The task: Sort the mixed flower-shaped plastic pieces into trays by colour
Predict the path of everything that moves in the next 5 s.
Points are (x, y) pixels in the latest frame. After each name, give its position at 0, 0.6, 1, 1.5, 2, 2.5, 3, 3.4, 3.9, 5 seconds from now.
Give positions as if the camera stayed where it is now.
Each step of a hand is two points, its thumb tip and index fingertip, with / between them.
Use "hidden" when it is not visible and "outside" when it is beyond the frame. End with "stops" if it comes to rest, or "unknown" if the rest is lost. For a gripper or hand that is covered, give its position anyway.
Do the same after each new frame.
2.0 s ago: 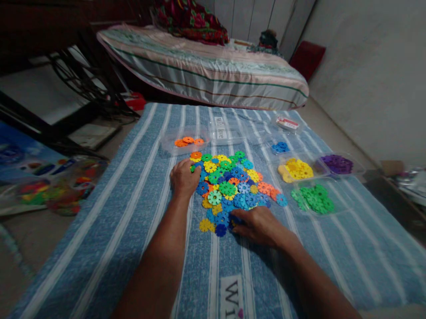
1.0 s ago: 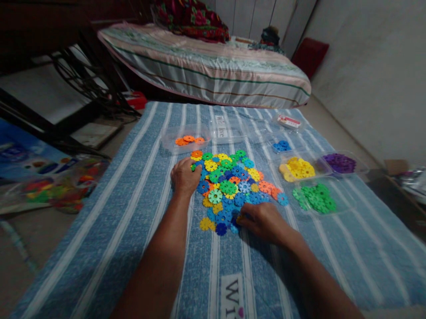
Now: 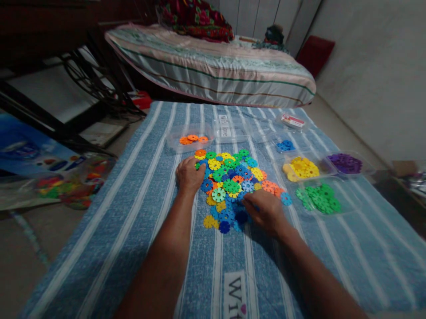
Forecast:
yellow flower piece: (221, 206) (226, 206) (230, 206) (232, 204) hidden hidden hidden hidden hidden hidden
right hand: (246, 201)/(243, 205) (222, 230)/(221, 227) (233, 220)/(233, 220) (235, 208)/(233, 205) (237, 202)/(233, 203) (280, 178)/(278, 177) (227, 228)/(224, 223) (233, 223)/(234, 225) (286, 177)/(285, 176) (228, 219)/(224, 221)

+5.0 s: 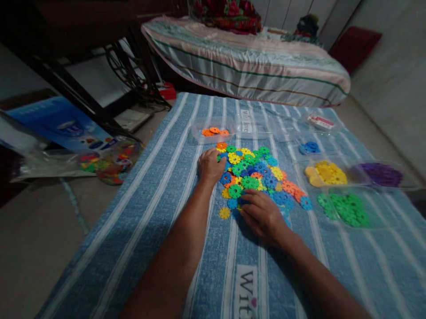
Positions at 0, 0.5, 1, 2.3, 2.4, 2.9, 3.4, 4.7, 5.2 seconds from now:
lime green flower piece: hidden hidden hidden hidden hidden (243, 208) (244, 208) (252, 191) (284, 185)
right hand: (244, 211)/(240, 213) (308, 174)/(308, 172) (222, 221)/(221, 213) (249, 207)/(245, 203) (242, 213)/(239, 208) (251, 207)/(246, 206) (249, 212)/(247, 208) (257, 197)/(253, 199) (306, 179)/(302, 179)

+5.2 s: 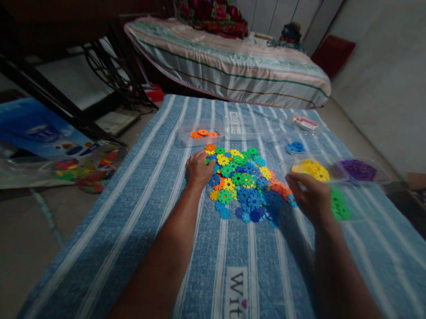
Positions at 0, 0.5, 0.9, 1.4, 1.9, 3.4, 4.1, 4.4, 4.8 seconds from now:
lime green flower piece: (272, 185) (302, 177) stops
lime green flower piece: hidden (266, 206) (266, 206) (262, 205) (262, 205) (264, 202) (262, 197) (262, 202) (261, 203)
light blue flower piece: hidden hidden (256, 214) (257, 214) (264, 229) stops
right hand: (291, 179)/(288, 179) (235, 238)/(229, 229) (267, 209)/(264, 203) (259, 215)/(253, 207) (264, 208)/(264, 201) (259, 206)/(263, 198) (257, 201)/(259, 195) (255, 204)/(260, 197) (250, 181)/(251, 179)

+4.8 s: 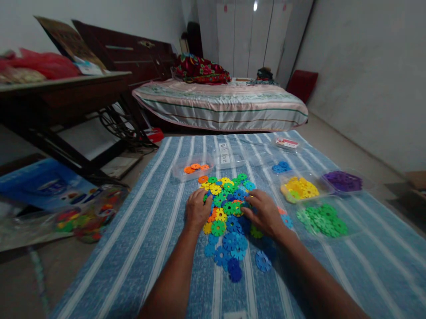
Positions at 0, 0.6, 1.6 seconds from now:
light green flower piece: (238, 208) (249, 201) (292, 186)
right hand: (244, 208)/(245, 205) (255, 200)/(255, 204) (254, 201)/(255, 205)

